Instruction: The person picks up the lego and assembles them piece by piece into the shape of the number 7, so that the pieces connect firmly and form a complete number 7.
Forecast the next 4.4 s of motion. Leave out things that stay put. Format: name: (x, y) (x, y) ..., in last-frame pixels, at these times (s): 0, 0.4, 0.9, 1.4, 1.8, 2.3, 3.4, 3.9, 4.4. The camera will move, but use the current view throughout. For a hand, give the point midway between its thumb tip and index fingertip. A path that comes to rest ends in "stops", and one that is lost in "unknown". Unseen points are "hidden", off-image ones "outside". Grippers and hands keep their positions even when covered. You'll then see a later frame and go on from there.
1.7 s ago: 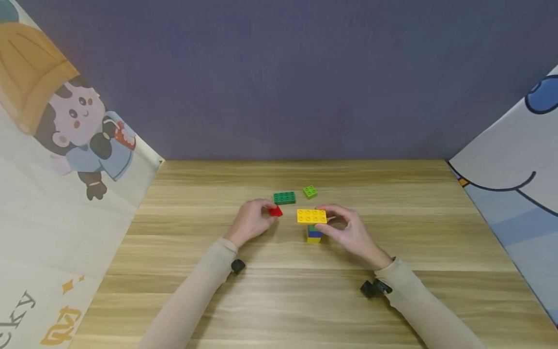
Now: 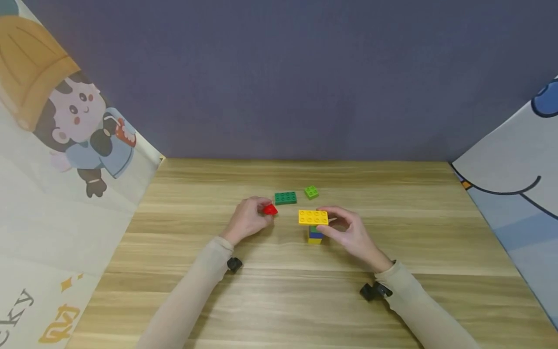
small red lego plate: (270, 209) (274, 212) (276, 212) (283, 214) (286, 214) (291, 215) (294, 216) (291, 221) (291, 220)
left hand: (274, 211) (277, 214) (282, 214) (289, 217) (293, 217) (299, 218) (306, 218) (305, 223) (305, 223)

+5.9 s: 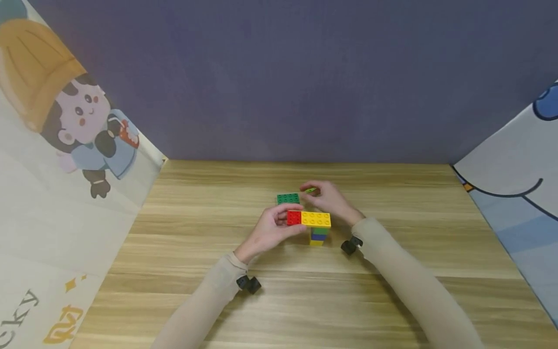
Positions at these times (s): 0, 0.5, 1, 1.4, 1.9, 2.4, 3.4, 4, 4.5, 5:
dark green 2x4 lego brick: (288, 199) (288, 199) (287, 199) (293, 195) (298, 196) (301, 196) (314, 195) (315, 196) (316, 206) (307, 214)
left hand: (306, 219) (307, 219) (308, 220) (306, 221) (307, 221) (306, 220) (297, 212) stops
right hand: (303, 194) (295, 198) (294, 200) (301, 197) (307, 197) (311, 198) (323, 198) (325, 200) (327, 209) (317, 217)

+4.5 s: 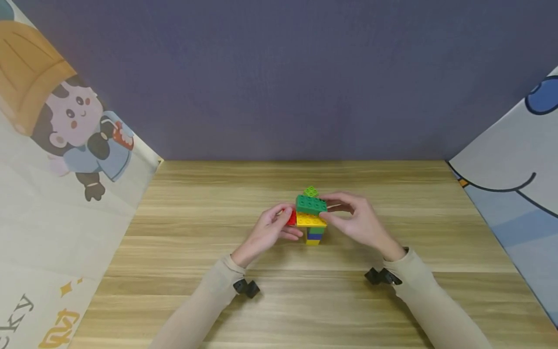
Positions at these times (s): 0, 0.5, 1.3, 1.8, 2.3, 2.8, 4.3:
dark green 2x4 lego brick: (310, 205) (302, 213) (297, 213) stops
right hand: (323, 207) (313, 216) (306, 218) stops

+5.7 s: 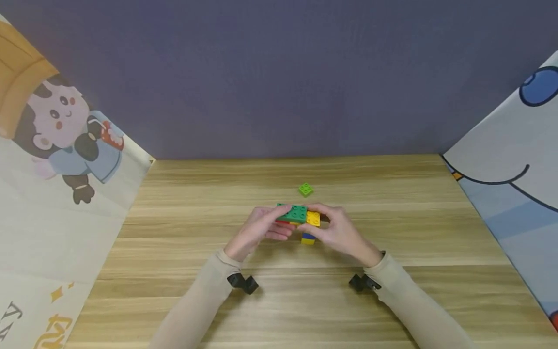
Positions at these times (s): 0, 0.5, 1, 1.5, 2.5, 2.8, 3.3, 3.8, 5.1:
left hand: (295, 216) (296, 218) (299, 219) (297, 215) (306, 220) stops
right hand: (301, 221) (301, 223) (302, 220) (303, 221) (317, 224) (317, 224) (323, 200) (318, 192) (309, 189)

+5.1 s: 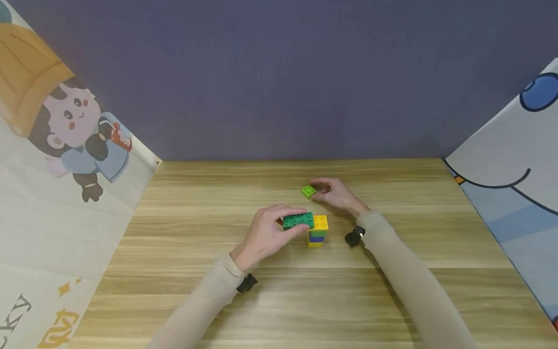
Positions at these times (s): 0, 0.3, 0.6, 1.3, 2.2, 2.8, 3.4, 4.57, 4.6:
lime green 2x2 lego brick: (308, 191) (308, 192) (307, 193) (310, 194) (320, 198) (321, 211) (320, 216) stops
right hand: (312, 190) (311, 192) (310, 193) (312, 193) (324, 199) (326, 213) (323, 221) (327, 220) (328, 219)

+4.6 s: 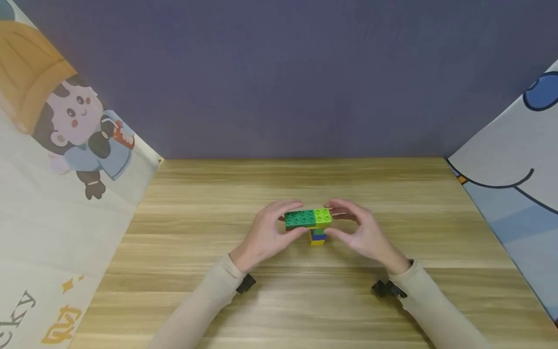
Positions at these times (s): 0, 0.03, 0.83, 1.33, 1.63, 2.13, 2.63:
dark green 2x4 lego brick: (300, 218) (300, 218) (291, 220) (297, 204) stops
lime green 2x2 lego brick: (323, 216) (323, 217) (313, 214) (318, 202) (320, 200) (314, 200) (312, 201)
left hand: (308, 220) (307, 220) (302, 225) (300, 208) (295, 204) stops
right hand: (329, 219) (330, 218) (320, 229) (326, 222) (328, 221) (324, 220) (320, 221)

